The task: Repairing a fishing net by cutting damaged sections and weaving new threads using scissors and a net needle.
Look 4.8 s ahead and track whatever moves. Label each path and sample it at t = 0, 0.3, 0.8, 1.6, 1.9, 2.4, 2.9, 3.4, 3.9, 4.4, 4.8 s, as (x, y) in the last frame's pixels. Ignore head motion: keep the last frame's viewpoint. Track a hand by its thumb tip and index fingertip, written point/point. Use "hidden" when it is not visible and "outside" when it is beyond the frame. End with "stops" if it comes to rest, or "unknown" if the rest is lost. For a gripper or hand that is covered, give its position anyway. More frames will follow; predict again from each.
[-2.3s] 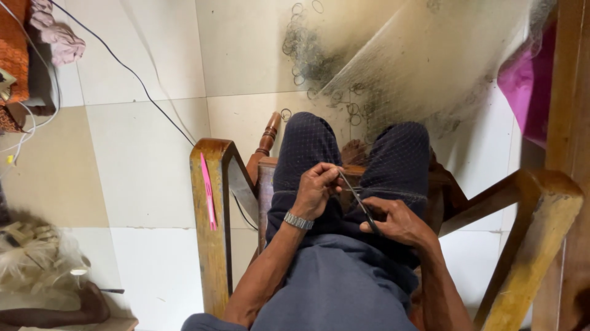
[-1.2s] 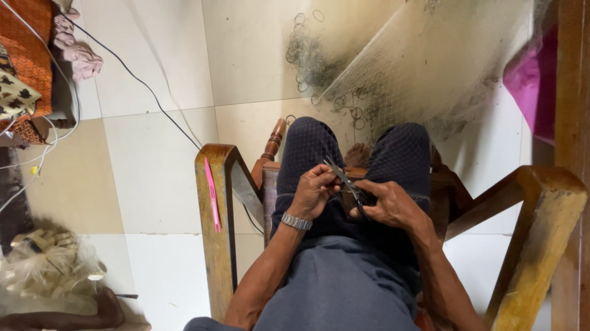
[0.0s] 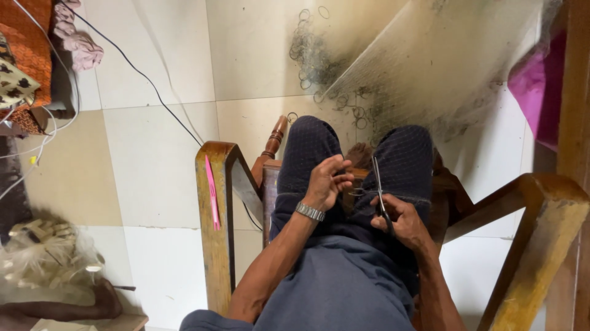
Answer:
black-handled metal scissors: (382, 200) (382, 202) (367, 205) (348, 196) (341, 188) (371, 206) (372, 204) (366, 203) (344, 199) (337, 204) (339, 203)
translucent fishing net: (419, 80) (423, 84) (411, 80) (398, 72) (400, 73) (392, 74) (398, 76) (399, 76) (389, 76) (385, 75) (382, 75)
left hand: (342, 158)/(341, 158) (343, 159)/(344, 160) (332, 169)/(333, 170) (326, 167)/(328, 171) (328, 171)/(328, 174) (334, 170)/(337, 170) (314, 168)/(307, 149) (323, 166)/(323, 165) (318, 171)/(320, 169) stops
right hand: (370, 223)/(372, 205) (370, 224)/(372, 206) (362, 234)/(363, 215) (341, 220)/(343, 196) (339, 211)/(339, 189) (358, 230)/(358, 212) (360, 230)/(360, 213) (353, 228)/(356, 209) (332, 226)/(342, 205) (325, 231)/(334, 210) (325, 228)/(336, 209)

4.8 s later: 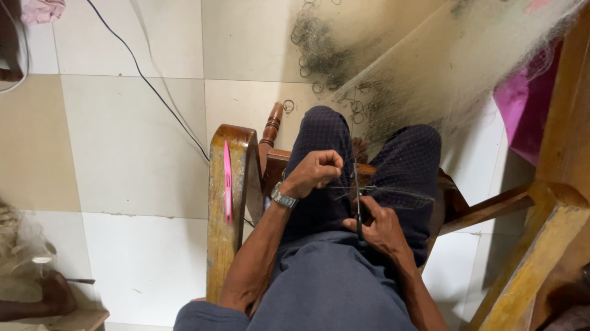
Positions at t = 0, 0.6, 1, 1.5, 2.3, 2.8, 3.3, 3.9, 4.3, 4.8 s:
black-handled metal scissors: (358, 201) (346, 193) (353, 204) (348, 187) (388, 203) (562, 244) (562, 248) (558, 251) (557, 254) (562, 254)
translucent fishing net: (420, 74) (414, 69) (413, 66) (416, 66) (422, 69) (429, 73) (432, 75) (424, 76) stops
left hand: (340, 172)/(341, 168) (331, 172)/(335, 166) (332, 173)/(335, 166) (334, 177)/(336, 171) (333, 163)/(332, 158) (344, 165)/(347, 157) (335, 197)/(339, 189) (356, 203)/(360, 191) (351, 209)/(355, 198) (346, 214)/(352, 203)
right hand: (343, 226)/(354, 206) (330, 216)/(348, 195) (338, 226)/(356, 205) (336, 211)/(353, 190) (367, 226)/(378, 206) (521, 247)/(556, 254) (518, 256)/(545, 252) (520, 262)/(563, 241) (519, 265)/(551, 247) (541, 269)/(558, 259)

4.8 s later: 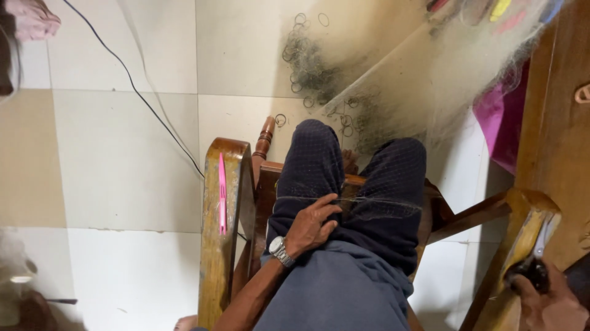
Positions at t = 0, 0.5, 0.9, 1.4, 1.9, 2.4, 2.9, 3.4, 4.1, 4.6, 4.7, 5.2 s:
black-handled metal scissors: (537, 256) (541, 257) (541, 259) (526, 258) (532, 278) (543, 312) hidden hidden (576, 324) (441, 222) (427, 212) (403, 217)
translucent fishing net: (410, 85) (410, 85) (410, 85) (410, 85) (410, 85) (410, 85) (394, 114) (416, 118) (416, 118) (424, 122) (412, 115) (415, 117)
left hand: (335, 222)/(341, 211) (343, 236)/(354, 223) (340, 257)/(346, 250) (339, 259)/(341, 254) (339, 253)/(342, 250) (340, 254)/(344, 248) (359, 212)/(363, 204) (423, 329)/(445, 324) (438, 285)/(448, 276) (367, 186)/(374, 177) (360, 177)/(365, 168) (360, 192)/(366, 182)
right hand: (518, 271)/(534, 260) (521, 272)/(547, 260) (520, 275)/(549, 266) (508, 276)/(529, 263) (515, 267)/(531, 276) (544, 312)/(550, 311) (525, 312)/(519, 314) unknown

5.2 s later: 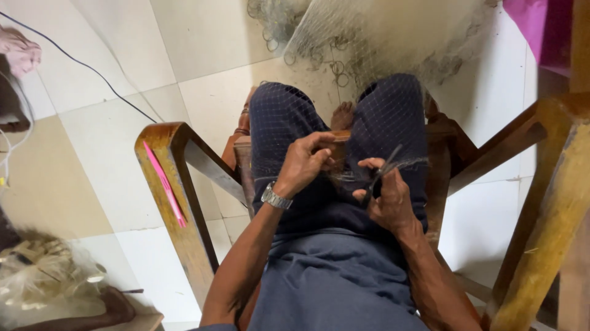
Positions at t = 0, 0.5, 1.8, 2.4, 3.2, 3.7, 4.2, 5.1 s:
black-handled metal scissors: (381, 173) (391, 183) (380, 179) (372, 159) (358, 193) (363, 191) (361, 191) (356, 190)
translucent fishing net: (383, 39) (375, 36) (360, 27) (347, 27) stops
left hand: (329, 152)/(336, 138) (339, 147)/(348, 144) (345, 151)/(347, 150) (333, 155)/(337, 154) (333, 156)/(336, 154) (334, 155)/(336, 154) (332, 154)/(335, 153) (329, 154)/(332, 152)
right hand: (352, 193)/(367, 164) (358, 199)/(379, 168) (348, 196)/(371, 164) (350, 186)/(364, 154) (360, 219)/(355, 202) (362, 214)/(360, 205) (361, 212)/(358, 205) (356, 211)/(355, 207)

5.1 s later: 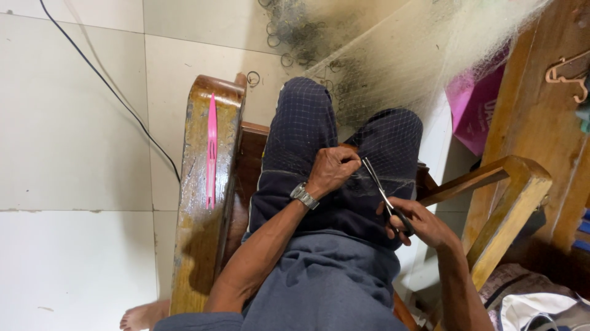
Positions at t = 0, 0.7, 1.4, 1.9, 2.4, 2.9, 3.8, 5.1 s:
black-handled metal scissors: (385, 199) (382, 190) (382, 187) (412, 204) (403, 204) (385, 204) (378, 194) (377, 192)
translucent fishing net: (398, 57) (398, 57) (401, 58) (406, 61) (415, 66) (409, 62) (403, 56) (403, 55)
right hand: (389, 217)/(377, 214) (381, 212)/(381, 209) (380, 203)/(382, 204) (411, 224)/(397, 215) (404, 228)/(389, 216) (386, 224)/(374, 217) (378, 215)/(370, 212) (375, 209)/(368, 205)

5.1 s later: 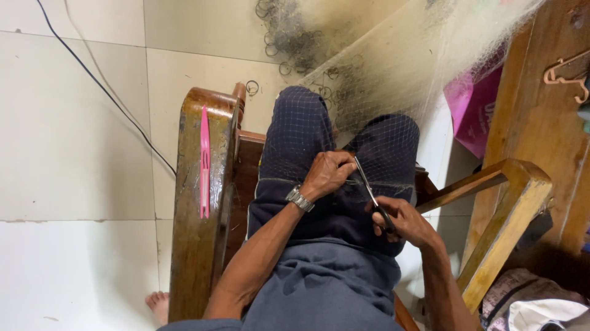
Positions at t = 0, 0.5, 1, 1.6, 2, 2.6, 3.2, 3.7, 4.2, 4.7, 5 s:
black-handled metal scissors: (373, 198) (367, 191) (393, 198) (394, 201) (388, 201) (372, 189) (371, 187) (408, 201) (439, 201) (434, 203) (429, 209)
translucent fishing net: (395, 63) (393, 61) (405, 70) (410, 72) (400, 67) (397, 66) (395, 64) (400, 65) (428, 70) (456, 74) (478, 72)
left hand: (355, 165)/(357, 166) (354, 165)/(356, 167) (356, 152)/(358, 157) (358, 162)/(363, 147) (359, 163)/(362, 142) (357, 165)/(363, 144) (358, 166)/(363, 145) (357, 154)/(363, 143) (329, 153)/(334, 142) (353, 166)/(361, 156) (354, 143)/(359, 134)
right hand: (371, 215)/(365, 211) (362, 211)/(360, 204) (384, 220)/(377, 202) (381, 228)/(383, 209) (381, 230)/(390, 208) (363, 215)/(377, 196) (367, 215)/(374, 195) (384, 222)/(396, 201) (409, 217)/(418, 191) (415, 216)/(416, 202) (413, 222)/(425, 216)

